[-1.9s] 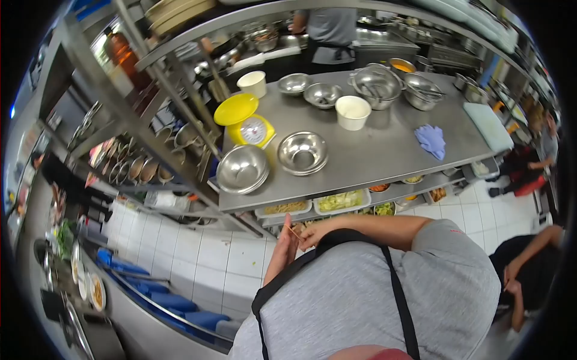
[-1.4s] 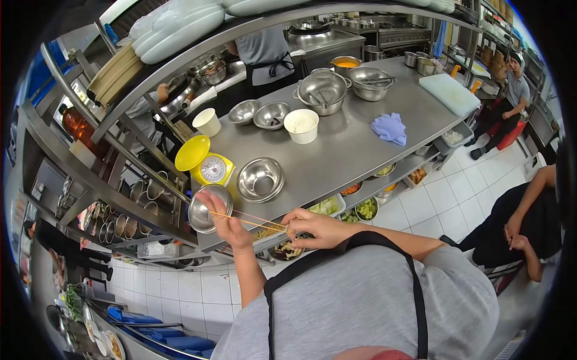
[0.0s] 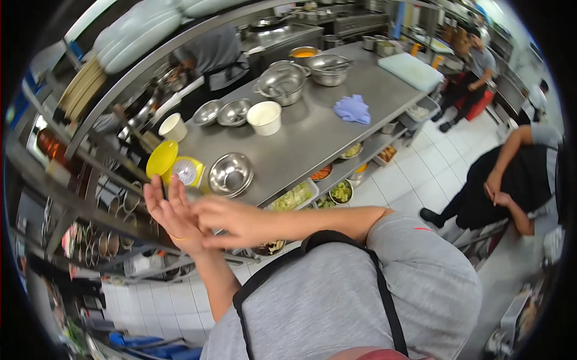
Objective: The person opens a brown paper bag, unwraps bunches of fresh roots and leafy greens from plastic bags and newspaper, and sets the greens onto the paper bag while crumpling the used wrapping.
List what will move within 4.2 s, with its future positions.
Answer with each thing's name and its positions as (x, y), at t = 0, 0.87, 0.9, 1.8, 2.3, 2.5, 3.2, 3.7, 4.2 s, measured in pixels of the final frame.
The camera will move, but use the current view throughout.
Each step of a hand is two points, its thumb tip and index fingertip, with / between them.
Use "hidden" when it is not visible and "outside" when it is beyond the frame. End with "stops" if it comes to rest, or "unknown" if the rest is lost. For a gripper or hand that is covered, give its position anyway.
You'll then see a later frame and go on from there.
red and yellow rubber bands: (180, 238) (220, 301) (202, 326) (188, 348) (139, 336) (115, 325) (62, 289) (58, 299) (56, 305)
left hand: (165, 205)/(150, 187) (106, 347)/(102, 345) (109, 354)/(105, 351) (175, 326)/(176, 322) (134, 327)/(136, 329) (142, 333)/(147, 336) (68, 300)/(67, 300) (56, 301)/(56, 301) (52, 307)/(52, 307)
right hand: (213, 248)/(211, 234) (245, 291)/(236, 291) (244, 297)/(235, 297) (177, 326)/(164, 333) (140, 326)/(131, 334) (146, 329)/(140, 337) (61, 285)/(55, 276) (65, 303)/(60, 300) (60, 305)/(59, 303)

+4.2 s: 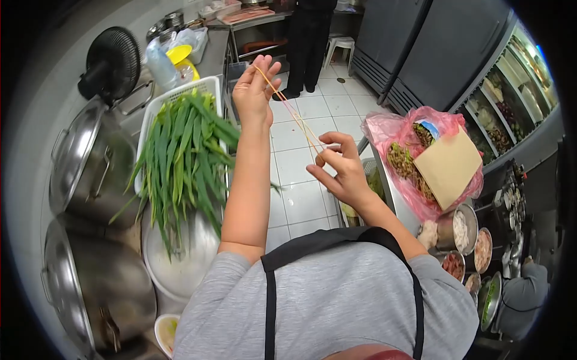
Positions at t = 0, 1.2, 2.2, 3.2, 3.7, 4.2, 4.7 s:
red and yellow rubber bands: (290, 110) (361, 42) hidden (429, 73) (450, 98) (447, 100) hidden
left hand: (264, 64)/(262, 56) (361, 41)/(365, 45) (433, 83)/(435, 86) (427, 85)/(434, 89) (443, 95)/(449, 99) (459, 109)/(461, 112) (429, 109)/(426, 113)
right hand: (309, 169)/(322, 167) (360, 42)/(359, 43) (441, 89)/(439, 88) (461, 57)/(465, 67) (450, 96)/(453, 100) (445, 97)/(443, 96) (449, 69)/(457, 73)

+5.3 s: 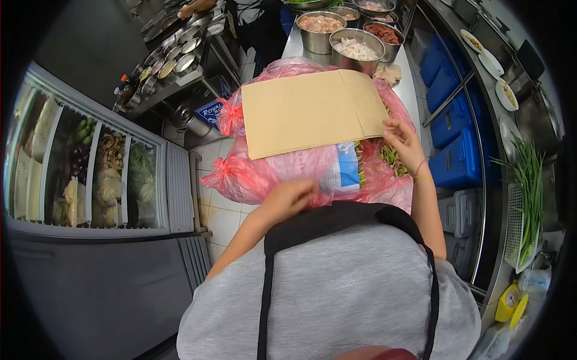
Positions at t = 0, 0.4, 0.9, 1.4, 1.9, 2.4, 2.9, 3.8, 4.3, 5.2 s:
brown paper bag: (311, 112) (313, 110) (321, 99) (294, 134) (293, 135) (296, 121) (262, 98) (294, 91) (350, 105) (267, 147)
brown paper bag: hidden hidden hidden hidden hidden (368, 135) (454, 101) (541, 207) (536, 213) (536, 213)
left hand: (308, 195)/(308, 187) (272, 159)/(265, 141) (249, 117)/(233, 101) (236, 164)/(214, 146) (328, 141)/(318, 121) (342, 128)/(341, 120) (214, 110)/(216, 100) (300, 93)/(296, 81) (254, 109)/(262, 99) (335, 148)/(323, 121)
right hand: (384, 134)/(384, 123) (372, 106)/(387, 94) (400, 85)/(401, 74) (366, 114)/(371, 99) (357, 139)/(354, 122) (351, 152)/(360, 135) (483, 145)/(480, 136) (545, 245)/(545, 247) (445, 134)/(429, 120) (347, 173)/(339, 155)

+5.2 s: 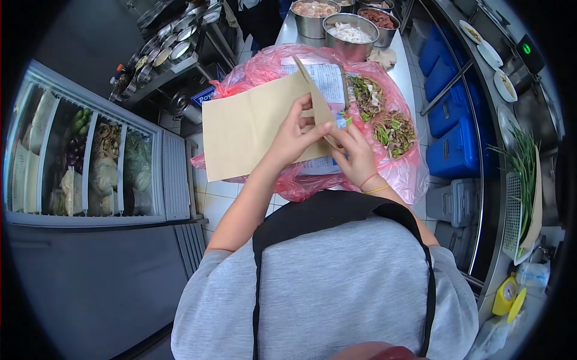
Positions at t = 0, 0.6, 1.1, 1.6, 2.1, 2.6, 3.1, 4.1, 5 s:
brown paper bag: (257, 124) (266, 120) (279, 106) (379, 72) (417, 39) (444, 55) (466, 35) (460, 40) (438, 70)
left hand: (324, 121)/(313, 96) (327, 115)/(323, 104) (349, 121)/(347, 117) (396, 178)/(397, 169) (446, 155)/(450, 143) (467, 196)/(473, 188) (472, 75)/(473, 61) outside outside
right hand: (338, 148)/(329, 129) (335, 140)/(338, 118) (347, 119)/(345, 117) (355, 60)/(354, 54) (372, 1)/outside outside outside (491, 25)/(503, 28) (467, 1)/(476, 9)

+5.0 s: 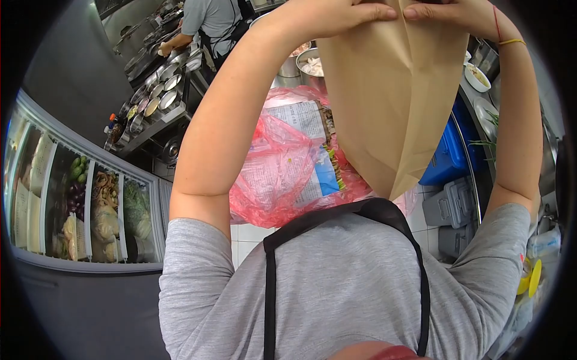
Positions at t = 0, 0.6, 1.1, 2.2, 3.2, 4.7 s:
brown paper bag: (392, 94) (389, 95) (383, 105) (378, 118) (374, 114) (365, 126)
left hand: (392, 8)/(382, 4) (381, 4)/(375, 11) (381, 35)/(367, 18) (358, 74)/(363, 28) (356, 110)/(357, 105) (340, 147)/(342, 129)
right hand: (407, 21)/(419, 24) (391, 19)/(392, 16) (402, 54)/(408, 35) (389, 96)/(380, 84) (401, 92)/(384, 67) (382, 163)/(384, 147)

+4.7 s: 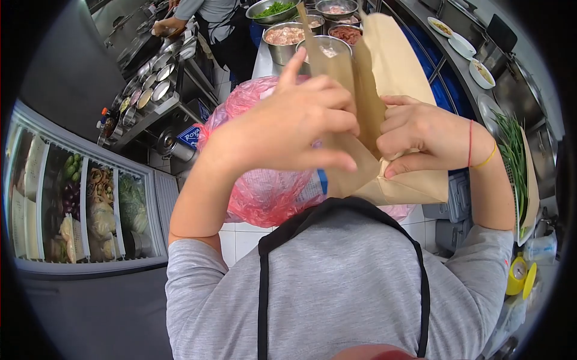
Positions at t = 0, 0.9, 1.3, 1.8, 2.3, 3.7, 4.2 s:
brown paper bag: (379, 135) (377, 155) (378, 153) (354, 161) (350, 160) (346, 150) (345, 147)
left hand: (350, 158)/(352, 137) (366, 138)/(362, 124) (367, 148)/(361, 132) (370, 155)/(362, 140) (366, 155)/(355, 148) (376, 137)/(367, 124) (372, 110)/(368, 110)
right hand: (394, 177)/(397, 159) (378, 133)/(374, 124) (386, 123)/(388, 113) (393, 151)/(386, 135) (395, 145)/(386, 136) (396, 138)/(398, 120) (394, 121)/(398, 91)

